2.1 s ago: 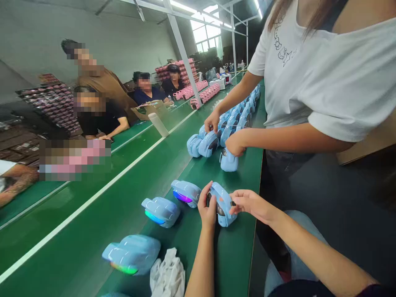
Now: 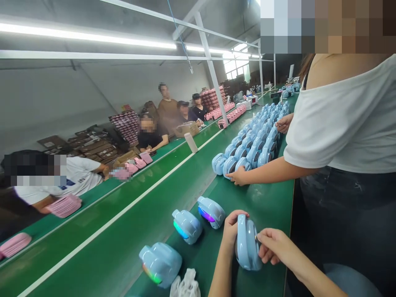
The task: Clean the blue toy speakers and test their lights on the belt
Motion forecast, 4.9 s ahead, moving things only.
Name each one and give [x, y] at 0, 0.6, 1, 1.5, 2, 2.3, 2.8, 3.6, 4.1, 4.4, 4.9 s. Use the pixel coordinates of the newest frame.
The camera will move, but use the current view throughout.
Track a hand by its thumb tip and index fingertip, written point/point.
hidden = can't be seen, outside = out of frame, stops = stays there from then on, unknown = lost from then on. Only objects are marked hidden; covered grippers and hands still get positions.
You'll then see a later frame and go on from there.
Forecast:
blue toy speaker: [248, 243] [251, 243] [251, 243] [250, 245] [251, 245] [251, 244] [251, 244] [260, 237] [262, 234] [269, 230] [273, 232]
left hand: [246, 220]/[246, 215] [248, 223]/[248, 218] [248, 223]/[248, 218] [244, 224]/[244, 219] [244, 224]/[245, 220] [244, 222]/[245, 218] [243, 221]/[244, 218] [250, 216]/[248, 207] [256, 231]/[252, 205] [251, 226]/[252, 206] [255, 231]/[253, 210]
right hand: [252, 233]/[259, 242] [251, 235]/[259, 243] [257, 236]/[257, 238] [256, 241]/[249, 220] [256, 237]/[249, 220] [256, 238]/[251, 219] [253, 239]/[250, 219] [262, 225]/[256, 213] [268, 222]/[260, 213] [268, 223]/[261, 215] [266, 222]/[260, 217]

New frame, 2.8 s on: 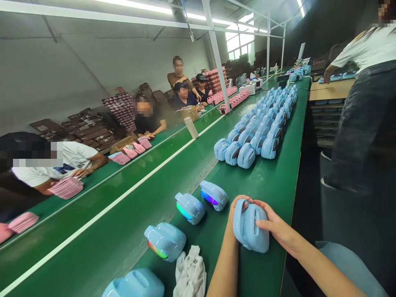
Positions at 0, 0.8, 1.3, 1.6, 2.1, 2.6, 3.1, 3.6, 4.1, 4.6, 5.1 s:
blue toy speaker: [251, 225] [261, 218] [264, 216] [263, 215] [261, 218] stops
left hand: [248, 204]/[248, 201] [254, 200]/[252, 191] [260, 214]/[255, 190] [255, 210]/[256, 191] [259, 214]/[257, 194] stops
right hand: [257, 221]/[254, 203] [266, 208]/[260, 197] [272, 206]/[263, 197] [272, 206]/[264, 199] stops

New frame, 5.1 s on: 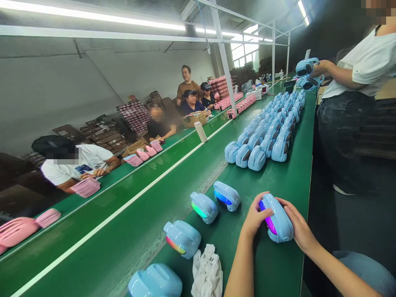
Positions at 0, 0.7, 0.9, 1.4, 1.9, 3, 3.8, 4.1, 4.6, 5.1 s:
blue toy speaker: [277, 218] [277, 218] [277, 218] [277, 218] [276, 218] [266, 215] [265, 216] [264, 216] [268, 219] [274, 218]
left hand: [273, 214]/[269, 194] [273, 213]/[269, 194] [273, 213]/[269, 194] [273, 213]/[269, 194] [273, 212]/[269, 193] [259, 199]/[263, 197] [260, 198]/[262, 198] [258, 197]/[260, 199] [262, 199]/[264, 199] [269, 207]/[268, 195]
right hand: [285, 206]/[276, 200] [285, 206]/[276, 200] [285, 206]/[276, 200] [285, 206]/[276, 201] [284, 206]/[275, 200] [272, 214]/[268, 199] [268, 213]/[266, 199] [265, 214]/[264, 200] [274, 215]/[274, 217] [279, 210]/[285, 217]

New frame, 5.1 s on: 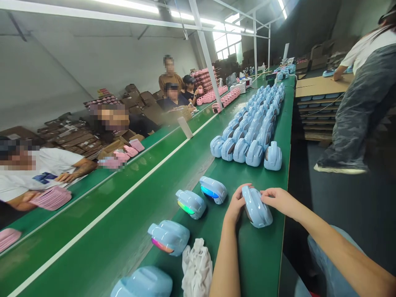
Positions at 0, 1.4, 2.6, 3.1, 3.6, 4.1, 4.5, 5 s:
blue toy speaker: [257, 206] [259, 206] [260, 206] [260, 207] [260, 204] [261, 205] [260, 204] [249, 212]
left hand: [251, 196]/[251, 185] [256, 202]/[256, 187] [257, 200]/[254, 185] [257, 201]/[254, 186] [257, 201]/[255, 186] [258, 200]/[256, 185] [257, 199]/[256, 186] [241, 194]/[243, 193]
right hand: [260, 198]/[266, 204] [265, 189]/[264, 192] [264, 188]/[264, 191] [264, 189]/[264, 192] stops

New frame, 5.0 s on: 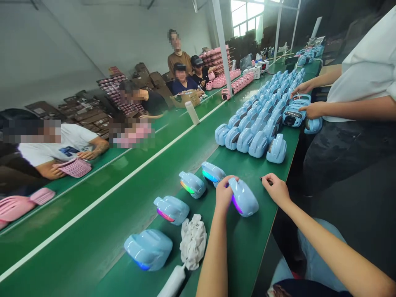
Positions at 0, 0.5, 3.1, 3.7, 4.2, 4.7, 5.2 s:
blue toy speaker: [243, 197] [214, 197] stops
blue toy speaker: [276, 149] [276, 149] [276, 149] [268, 170] [254, 200] stops
small black USB dongle: [261, 178] [262, 176] hidden hidden hidden [260, 196] hidden
left hand: [238, 181]/[239, 180] [207, 185]/[207, 183] [251, 186]/[254, 192] [244, 184]/[247, 180] [247, 185]/[248, 184] [247, 183]/[250, 184] [246, 182]/[251, 184]
right hand: [263, 178]/[264, 181] [264, 177]/[263, 180] [286, 149]/[286, 151] [268, 161]/[272, 164] [265, 220]/[268, 219] [261, 196]/[265, 199] [261, 196]/[264, 199]

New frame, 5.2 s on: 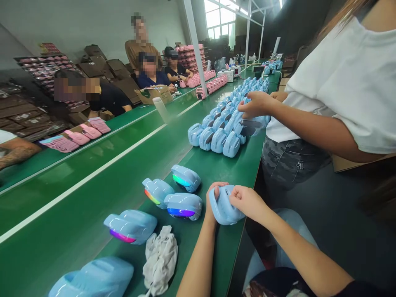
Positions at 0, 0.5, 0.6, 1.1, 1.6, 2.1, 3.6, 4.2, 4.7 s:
blue toy speaker: [226, 205] [226, 204] [226, 204] [227, 205] [226, 205] [227, 203] [238, 199] stops
left hand: [218, 187]/[224, 188] [218, 187]/[224, 188] [217, 187]/[223, 187] [218, 187]/[224, 188] [217, 187]/[224, 188] [218, 186]/[224, 187] [228, 189]/[229, 182] stops
right hand: [233, 199]/[236, 202] [230, 199]/[234, 203] [229, 198]/[231, 195] [229, 198]/[225, 183] [227, 199]/[224, 184] [228, 195]/[225, 183] [234, 191]/[230, 182] stops

